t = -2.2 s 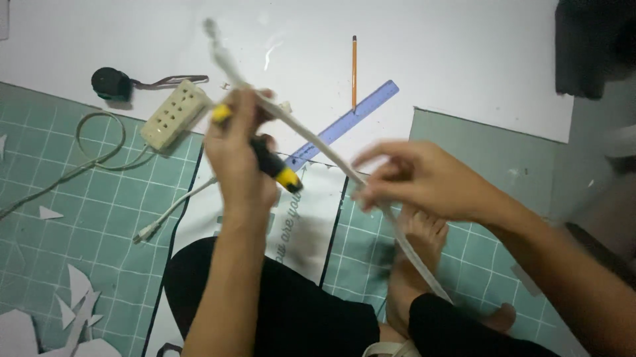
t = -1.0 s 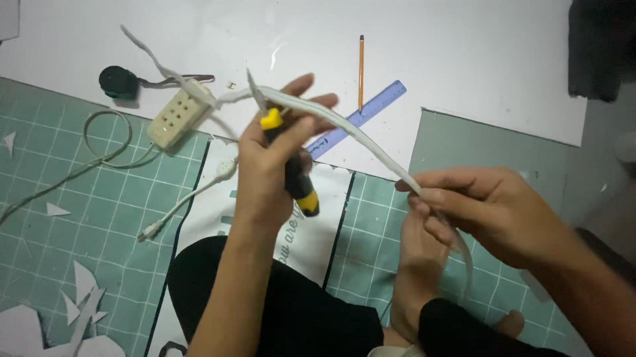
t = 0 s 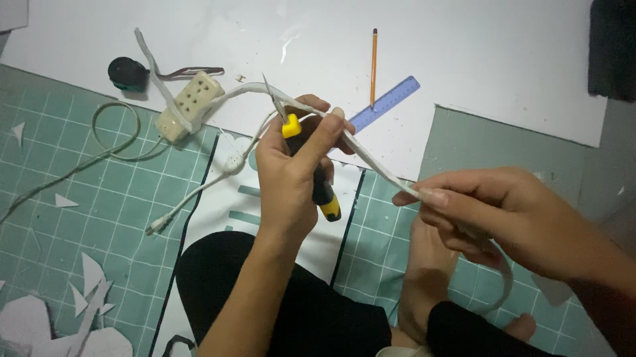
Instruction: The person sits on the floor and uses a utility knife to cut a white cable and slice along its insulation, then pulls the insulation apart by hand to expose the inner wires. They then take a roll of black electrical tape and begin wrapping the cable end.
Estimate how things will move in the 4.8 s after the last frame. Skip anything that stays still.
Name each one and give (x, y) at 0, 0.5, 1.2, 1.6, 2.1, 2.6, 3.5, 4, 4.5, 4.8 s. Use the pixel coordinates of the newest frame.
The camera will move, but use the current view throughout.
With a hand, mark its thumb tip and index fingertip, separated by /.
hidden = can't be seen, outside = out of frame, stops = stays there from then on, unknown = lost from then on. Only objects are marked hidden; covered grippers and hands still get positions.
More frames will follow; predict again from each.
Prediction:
long flat white cable: (363, 155) (359, 152) (347, 137) (354, 140) (348, 136) (347, 138) (349, 129) stops
yellow and black utility knife: (306, 159) (306, 157) (274, 148) (271, 149) (267, 147) (314, 169) (404, 219) (399, 221) (395, 226) (392, 221)
left hand: (334, 120)/(329, 105) (324, 115)/(319, 103) (272, 94)/(275, 89) (266, 91)/(269, 91) (261, 92)/(259, 85) (352, 163)/(309, 146) (435, 217)/(416, 121) (439, 222)/(431, 128) (441, 226)/(418, 112) (436, 228)/(423, 112)
right hand: (436, 196)/(401, 209) (452, 180)/(402, 194) (477, 161)/(423, 180) (473, 156)/(415, 173) (485, 158)/(421, 175) (478, 183)/(432, 172) (476, 220)/(448, 168) (485, 224)/(460, 167) (483, 225)/(454, 169) (480, 226)/(458, 167)

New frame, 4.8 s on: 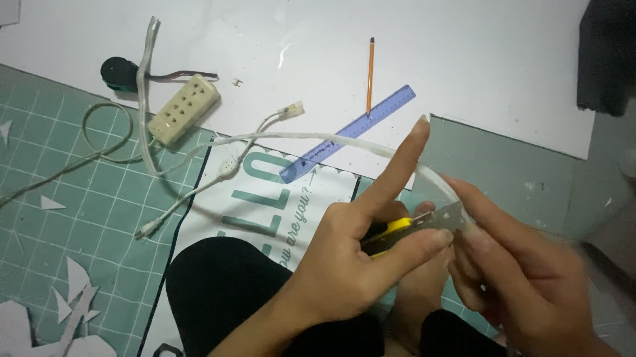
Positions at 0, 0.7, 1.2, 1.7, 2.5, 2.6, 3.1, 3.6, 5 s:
long flat white cable: (348, 141) (347, 140) (346, 158) (343, 162) (341, 165) (341, 167) (337, 157) (339, 161) (377, 145)
yellow and black utility knife: (390, 236) (386, 232) (389, 229) (384, 229) (377, 215) (382, 225) (371, 213) (367, 216) (337, 172)
left hand: (434, 244)/(422, 126) (436, 245)/(447, 165) (441, 231)/(421, 132) (433, 238)/(414, 128) (415, 219)/(419, 141) (427, 232)/(417, 136) (414, 214)/(388, 123) (410, 220)/(395, 122) (352, 152)/(355, 114)
right hand: (476, 239)/(455, 179) (485, 245)/(444, 192) (471, 237)/(439, 190) (472, 240)/(438, 190) (477, 245)/(448, 195) (472, 245)/(446, 196) (479, 246)/(451, 197) (487, 240)/(455, 192) (475, 205)/(448, 156)

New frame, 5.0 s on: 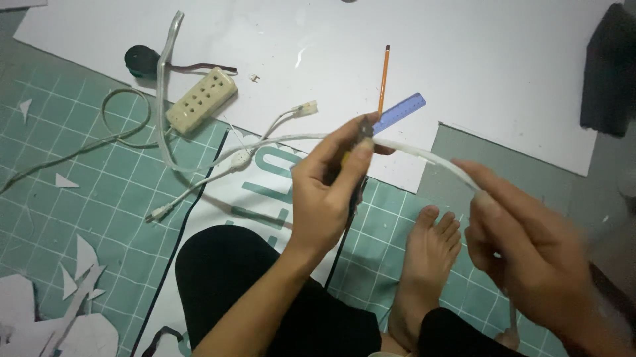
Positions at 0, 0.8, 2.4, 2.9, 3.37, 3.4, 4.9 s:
long flat white cable: (393, 146) (402, 151) (335, 144) (356, 86) (370, 46) (366, 47) (315, 50)
yellow and black utility knife: (353, 169) (346, 165) (227, 202) hidden hidden hidden (285, 88)
left hand: (369, 150)/(374, 115) (389, 159)/(359, 139) (267, 206)/(240, 185) unknown
right hand: (484, 208)/(459, 161) (487, 184)/(457, 164) (472, 159)/(503, 170) unknown

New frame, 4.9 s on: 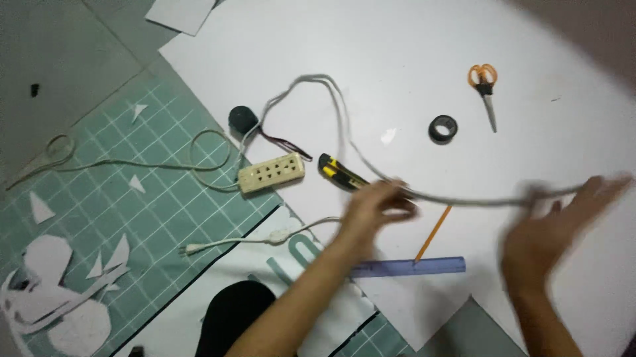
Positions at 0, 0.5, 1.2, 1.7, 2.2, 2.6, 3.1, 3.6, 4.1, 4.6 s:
long flat white cable: (383, 177) (389, 176) (393, 133) (382, 158) (443, 207) (435, 290) (407, 267) (440, 206) (334, 206) (324, 267)
short white power cord with plug: (277, 237) (277, 237) (280, 219) (269, 204) (359, 280) (381, 256) (307, 209) (158, 134) (138, 205) (90, 279)
left hand: (395, 182)/(406, 190) (348, 201)/(348, 191) (297, 217)/(298, 206) (282, 196)/(290, 189) (395, 248)/(372, 189) (393, 233)/(400, 220) (320, 173)/(325, 161) (129, 41)/(144, 47) (133, 139)/(140, 137) (103, 193)/(124, 216)
right hand: (535, 189)/(613, 181) (632, 231)/(635, 211) (494, 244)/(487, 224) (595, 237)/(587, 222) outside outside/(631, 328) outside outside (537, 262)/(502, 229) (576, 245)/(550, 219)

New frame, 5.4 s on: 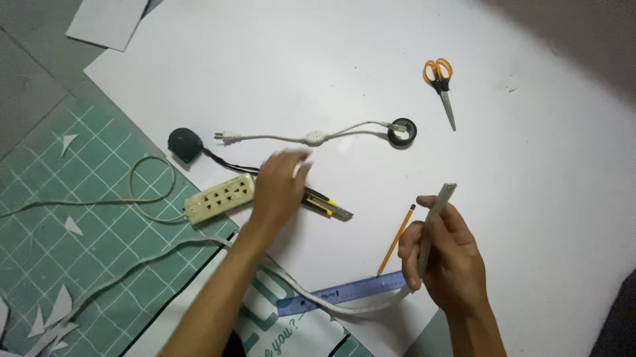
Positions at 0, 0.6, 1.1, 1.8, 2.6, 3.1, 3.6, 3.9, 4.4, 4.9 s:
long flat white cable: (268, 266) (288, 273) (283, 264) (287, 273) (277, 266) (284, 267) (286, 267) (285, 267) (288, 265) (290, 263)
small metal pin connector: hidden hidden (294, 195) (343, 203) (474, 307) (478, 305) hidden hidden hidden hidden
left hand: (310, 167)/(310, 155) (284, 212)/(282, 202) (294, 201)/(291, 184) (347, 209)/(347, 188) (447, 313)/(463, 303) (447, 307)/(467, 300) (448, 309)/(470, 302) (450, 306)/(471, 306) (454, 305)/(469, 309) (441, 302)/(462, 297)
right hand: (438, 217)/(416, 196) (432, 253)/(420, 241) (445, 264)/(421, 245) (450, 270)/(430, 273) (474, 326)/(471, 301) (475, 320)/(471, 296) (471, 324)/(468, 296) (473, 327)/(467, 296) (468, 327)/(464, 295) (467, 325)/(460, 292)

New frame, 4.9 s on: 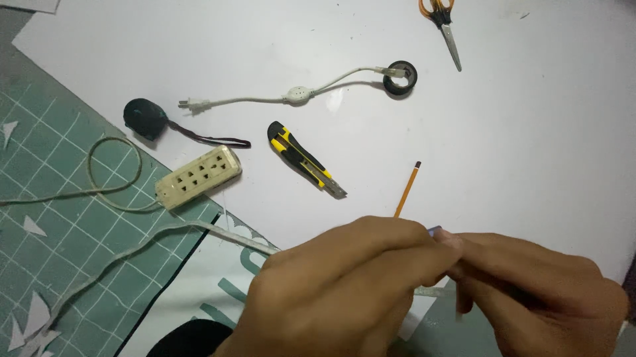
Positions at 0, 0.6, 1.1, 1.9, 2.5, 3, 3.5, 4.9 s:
long flat white cable: (246, 241) (234, 233) (234, 233) (237, 235) (235, 235) (236, 236) (237, 236) (251, 249)
left hand: (420, 263)/(444, 254) (400, 258)/(430, 232) (403, 249)/(421, 224) (407, 244)/(421, 230) (405, 243)/(427, 237) (412, 239)/(424, 224) (410, 240)/(421, 209) (444, 248)/(446, 235)
right hand: (457, 276)/(447, 242) (440, 273)/(432, 244) (442, 279)/(431, 238) (446, 283)/(438, 239) (448, 285)/(433, 240) (445, 272)/(441, 236) (435, 266)/(433, 240) (445, 266)/(453, 239)

